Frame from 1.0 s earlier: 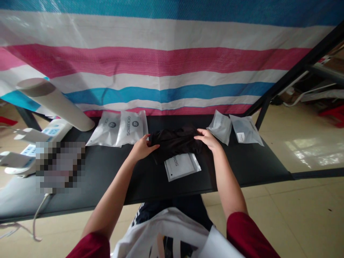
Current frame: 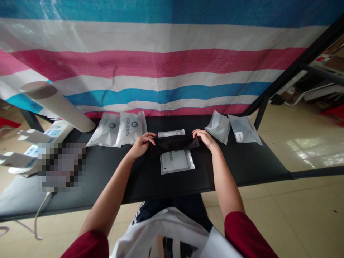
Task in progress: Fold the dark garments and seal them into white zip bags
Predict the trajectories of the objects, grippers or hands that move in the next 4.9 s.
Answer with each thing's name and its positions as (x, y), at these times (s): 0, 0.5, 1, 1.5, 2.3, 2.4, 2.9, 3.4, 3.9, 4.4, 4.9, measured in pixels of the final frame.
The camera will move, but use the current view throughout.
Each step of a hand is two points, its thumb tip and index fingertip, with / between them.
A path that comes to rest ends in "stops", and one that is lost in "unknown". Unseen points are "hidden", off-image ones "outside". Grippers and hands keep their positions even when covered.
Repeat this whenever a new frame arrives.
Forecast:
black fabric garment: (174, 143) (173, 143) (173, 142) (173, 154) (173, 155) (172, 154) (173, 149) (170, 144) (171, 144) (175, 139) (189, 126)
frosted white zip bag with logo: (176, 154) (176, 154) (176, 154) (176, 154) (176, 154) (176, 154) (176, 154) (176, 154) (174, 153) (172, 150) (165, 141)
left hand: (149, 145)/(154, 145) (162, 150)/(151, 150) (161, 150)/(154, 144) (179, 187)/(177, 170) (171, 178)/(176, 173) (171, 172)/(172, 168) (167, 155)/(168, 149) (163, 150)/(161, 147) (174, 168)/(175, 162) (180, 167)/(180, 161) (177, 149)/(175, 150)
right hand: (196, 134)/(195, 139) (190, 141)/(191, 137) (191, 139)/(192, 131) (171, 135)/(169, 124) (168, 139)/(167, 134) (168, 139)/(167, 134) (178, 139)/(177, 137) (173, 161)/(167, 155) (171, 140)/(171, 137) (176, 138)/(176, 137) (193, 123)/(186, 124)

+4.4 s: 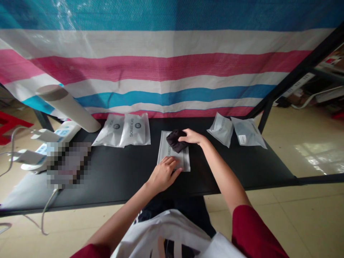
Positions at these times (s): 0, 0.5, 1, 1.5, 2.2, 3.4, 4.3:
black fabric garment: (177, 140) (191, 128) (177, 143) (179, 141) hidden hidden hidden
frosted white zip bag with logo: (174, 151) (166, 144) (163, 132) (165, 140) (167, 143) (167, 141) (163, 168)
left hand: (181, 169)/(181, 163) (179, 150)/(177, 151) (166, 138)/(167, 141) (175, 145)/(175, 150) (178, 145)/(178, 149) (182, 151)/(183, 152) (158, 171)/(150, 172)
right hand: (178, 140)/(178, 139) (195, 125)/(188, 126) (180, 140)/(179, 141) (176, 135)/(176, 134) (173, 141)/(174, 147) (178, 141)/(185, 138) (174, 142)/(179, 141)

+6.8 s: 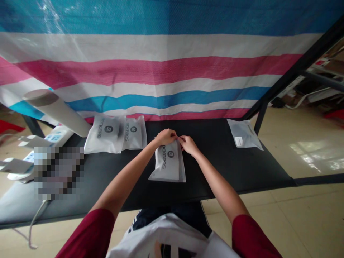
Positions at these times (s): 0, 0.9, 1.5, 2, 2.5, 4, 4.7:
frosted white zip bag with logo: (168, 160) (165, 154) (169, 153) (170, 153) (172, 154) (174, 158) (174, 158)
black fabric garment: hidden hidden hidden hidden (196, 137) (175, 141) (174, 142)
left hand: (176, 138)/(176, 139) (173, 133)/(174, 133) (175, 153)/(173, 137) (177, 159)/(174, 135) (180, 162)/(181, 144) (156, 148)/(158, 138) (154, 142)/(157, 149)
right hand: (177, 138)/(176, 141) (178, 166)/(178, 174) (184, 146)/(182, 146) (171, 149)/(173, 149) (195, 131)/(192, 133) (192, 130)/(194, 140) (198, 128)/(196, 135)

